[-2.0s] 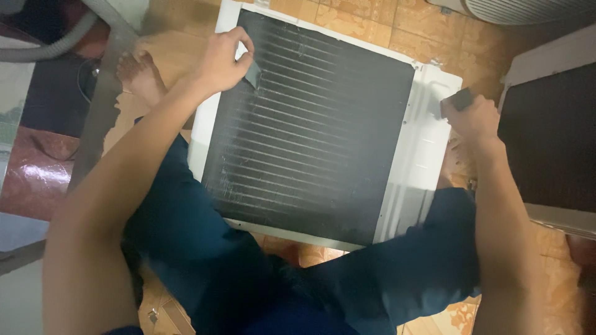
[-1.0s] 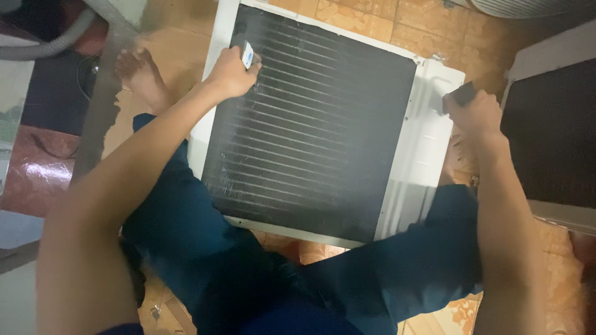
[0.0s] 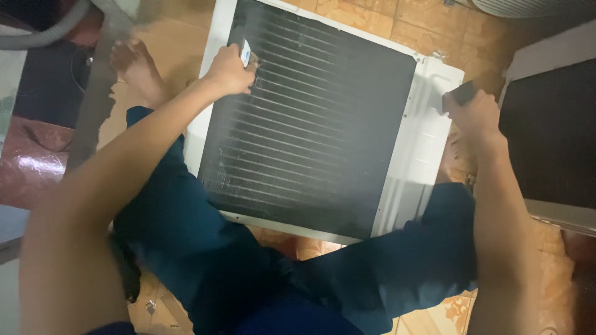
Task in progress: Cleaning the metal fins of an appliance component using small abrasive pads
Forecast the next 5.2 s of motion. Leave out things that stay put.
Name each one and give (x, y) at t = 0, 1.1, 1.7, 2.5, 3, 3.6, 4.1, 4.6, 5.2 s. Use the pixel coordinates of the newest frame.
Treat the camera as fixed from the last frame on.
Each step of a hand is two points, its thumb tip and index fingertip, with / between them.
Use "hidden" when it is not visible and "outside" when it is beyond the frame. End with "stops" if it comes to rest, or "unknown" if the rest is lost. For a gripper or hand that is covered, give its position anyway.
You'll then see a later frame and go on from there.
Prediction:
flat gray pad with white and blue label: (247, 56) (250, 60) (253, 64) (253, 59) (250, 57) (245, 55) (237, 48) (224, 41) (224, 37)
plain flat dark gray pad: (460, 95) (459, 100) (438, 102) (435, 112) (430, 116) (435, 116) (431, 116) (435, 118) (439, 116)
left hand: (253, 68)/(253, 67) (258, 67)/(261, 61) (261, 68)/(266, 65) (261, 65)/(268, 61) (259, 62)/(267, 58) (255, 61)/(261, 56) (249, 54)/(253, 48) (236, 45)/(236, 39) (236, 40)/(234, 34)
right hand: (447, 99)/(456, 108) (443, 99)/(445, 98) (427, 99)/(425, 101) (422, 110)/(421, 111) (420, 115)/(417, 117) (421, 117)/(417, 121) (414, 122)/(419, 124) (415, 120)/(417, 130) (417, 117)/(424, 121)

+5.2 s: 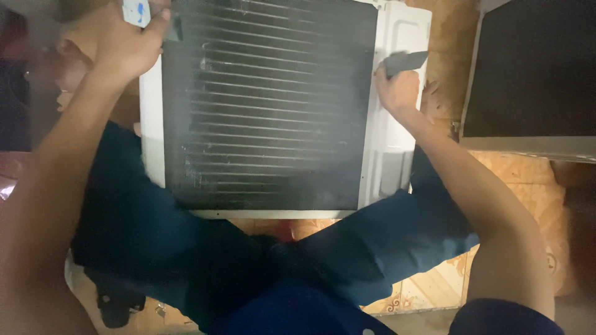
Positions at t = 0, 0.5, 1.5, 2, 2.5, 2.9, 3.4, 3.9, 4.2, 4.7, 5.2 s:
flat gray pad with white and blue label: (144, 15) (124, 14) (120, 16) (237, 62) (267, 75) (269, 75) (267, 74) (271, 75) (270, 74) stops
plain flat dark gray pad: (405, 62) (397, 64) (397, 64) (350, 62) (326, 80) (316, 87) (314, 87) (314, 86) (315, 85) (313, 87) (311, 88)
left hand: (158, 16)/(155, 8) (143, 13)/(134, 9) (140, 6)/(127, 21) (251, 69)/(256, 58) (279, 80)/(286, 73) stops
right hand: (382, 68)/(391, 71) (377, 79)/(377, 56) (381, 72)/(385, 63) (333, 70)/(328, 77) (312, 94)/(322, 57) (309, 102)/(308, 74) (308, 101)/(305, 74) stops

